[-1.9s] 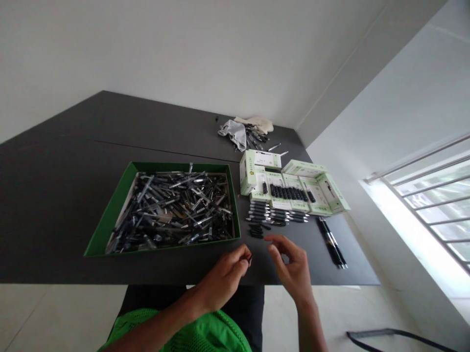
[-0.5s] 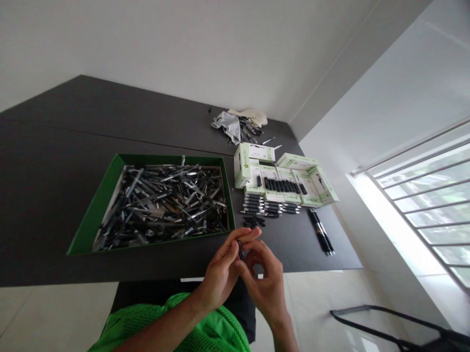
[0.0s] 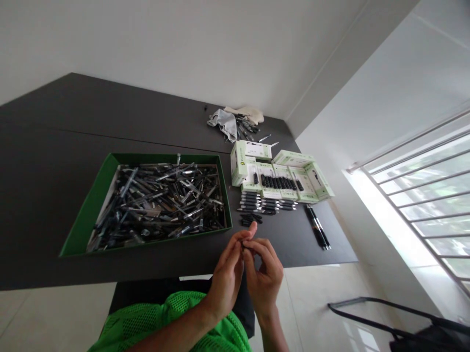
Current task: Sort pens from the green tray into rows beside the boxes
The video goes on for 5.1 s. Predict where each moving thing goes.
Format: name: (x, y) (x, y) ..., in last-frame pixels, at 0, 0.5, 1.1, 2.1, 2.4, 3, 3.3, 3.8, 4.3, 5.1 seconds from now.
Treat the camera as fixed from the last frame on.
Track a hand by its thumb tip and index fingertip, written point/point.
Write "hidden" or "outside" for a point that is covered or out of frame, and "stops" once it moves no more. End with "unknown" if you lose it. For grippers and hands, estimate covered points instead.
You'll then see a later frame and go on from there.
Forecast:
small black pen part: (242, 245) (244, 244) (268, 230) (256, 224) (256, 224) hidden hidden hidden hidden hidden
left hand: (240, 242)/(250, 236) (246, 245)/(254, 229) (257, 268)/(255, 240) (247, 280)/(261, 271) (231, 275)/(243, 287) (165, 292)/(156, 312) (117, 262)/(134, 273) (152, 205)/(170, 200) (152, 211)/(171, 204) (146, 207)/(165, 206)
right hand: (246, 248)/(242, 248) (247, 246)/(240, 243) (269, 232)/(267, 232) (263, 229)/(266, 224) (257, 232)/(260, 232) (255, 234)/(257, 240) (244, 249)/(243, 255) (194, 248)/(200, 256) (189, 194)/(191, 185) (187, 200)/(174, 202)

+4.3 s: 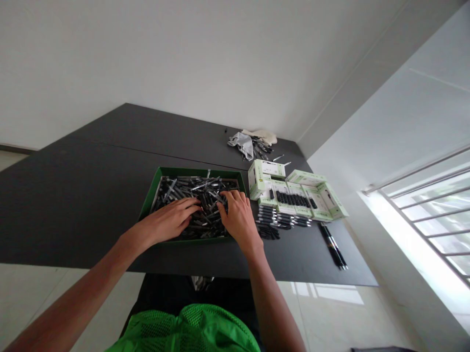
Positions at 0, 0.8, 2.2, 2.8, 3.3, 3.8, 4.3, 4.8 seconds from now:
left hand: (189, 215)/(202, 211) (187, 211)/(200, 211) (199, 217)/(203, 219) stops
right hand: (220, 203)/(220, 196) (220, 207)/(210, 208) (222, 210)/(215, 210) (221, 209)/(214, 209) (252, 242)/(242, 245) (318, 203)/(317, 201) stops

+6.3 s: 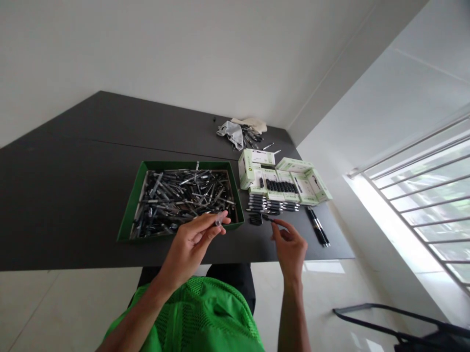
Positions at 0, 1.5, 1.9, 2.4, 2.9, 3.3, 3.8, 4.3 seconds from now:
clear pen with black grip: (219, 221) (220, 219) (212, 220) (226, 224) (237, 220) (234, 215) (247, 213) (257, 215)
small black pen part: (268, 219) (228, 213) hidden hidden hidden hidden hidden hidden
left hand: (222, 226)/(228, 214) (224, 227)/(232, 215) (216, 218)/(225, 211) (226, 225)/(227, 225) (195, 210)/(217, 207) (201, 214)/(220, 210) (210, 217)/(217, 212) (215, 219)/(222, 215)
right hand: (272, 222)/(273, 220) (234, 218)/(227, 208) (254, 220)/(247, 220) (231, 222)/(223, 218) (245, 214)/(238, 213) (253, 205)/(244, 206) (262, 208)/(255, 206) (260, 211)/(253, 209)

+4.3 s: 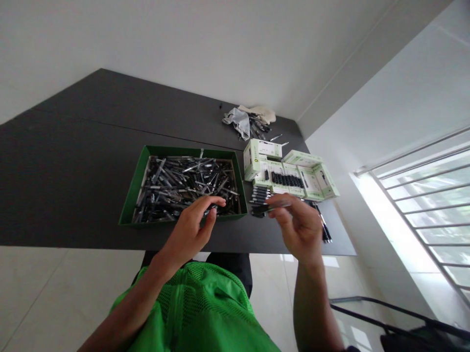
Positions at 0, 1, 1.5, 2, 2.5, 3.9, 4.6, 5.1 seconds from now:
clear pen with black grip: (273, 206) (277, 209) (280, 206) (305, 213) (302, 217) hidden (305, 223) (305, 223)
left hand: (218, 208)/(225, 205) (219, 209)/(224, 206) (218, 210)/(224, 207) (217, 209)/(224, 207) (218, 209)/(224, 208) (211, 223)/(215, 239) (227, 233)/(227, 248) (226, 226)/(235, 229)
right hand: (267, 203)/(259, 201) (287, 204)/(274, 201) (294, 198)/(278, 196) (296, 208)/(297, 207) (298, 211)/(298, 212) (296, 200)/(291, 198) (270, 177)/(272, 179) (275, 182)/(272, 183)

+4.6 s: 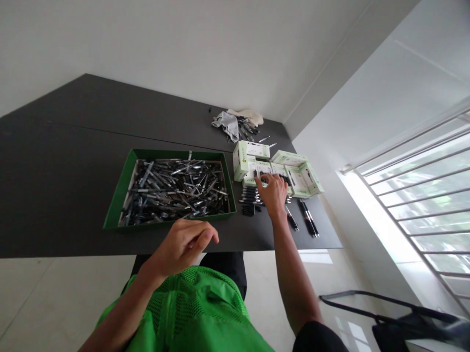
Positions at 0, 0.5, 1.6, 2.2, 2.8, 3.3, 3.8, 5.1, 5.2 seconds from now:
clear pen with black grip: (256, 172) (262, 172) (204, 222) (217, 221) (209, 223) (196, 218) (214, 223) (284, 218) (285, 218)
small black pen part: hidden (257, 208) (257, 208) (240, 216) hidden hidden hidden hidden hidden
left hand: (213, 230)/(215, 245) (212, 223)/(222, 226) (207, 214)/(215, 220) (216, 226)/(226, 214) (214, 228)/(223, 222) (201, 213)/(211, 207) (218, 223)/(213, 225) (224, 227)/(232, 218) (222, 225)/(231, 218)
right hand: (259, 177)/(261, 179) (262, 181)/(260, 182) (260, 209)/(260, 211) (239, 219)/(226, 209) (219, 229)/(204, 211) (226, 222)/(216, 212) (219, 236)/(220, 227) (288, 225)/(289, 223) (285, 222)/(288, 219)

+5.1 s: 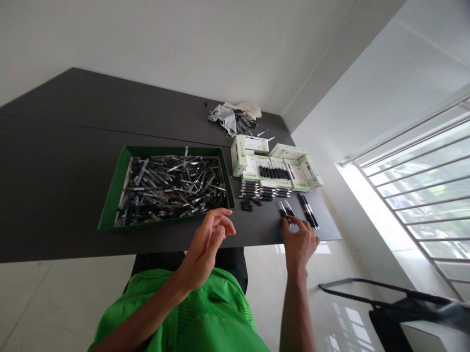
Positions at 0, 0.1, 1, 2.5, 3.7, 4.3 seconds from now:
clear pen with black grip: (287, 173) (287, 173) (287, 173) (247, 222) (208, 215) (223, 217)
small black pen part: hidden hidden hidden (249, 206) (252, 211) (236, 213)
left hand: (223, 224)/(231, 214) (221, 222)/(230, 215) (228, 230)/(238, 231) (236, 229)/(241, 227) (211, 215)/(214, 222) (221, 224)/(225, 221)
right hand: (288, 219)/(288, 217) (285, 216)/(288, 213) (289, 184)/(287, 179) (240, 232)/(237, 230) (255, 214)/(253, 213) (245, 220)/(231, 209)

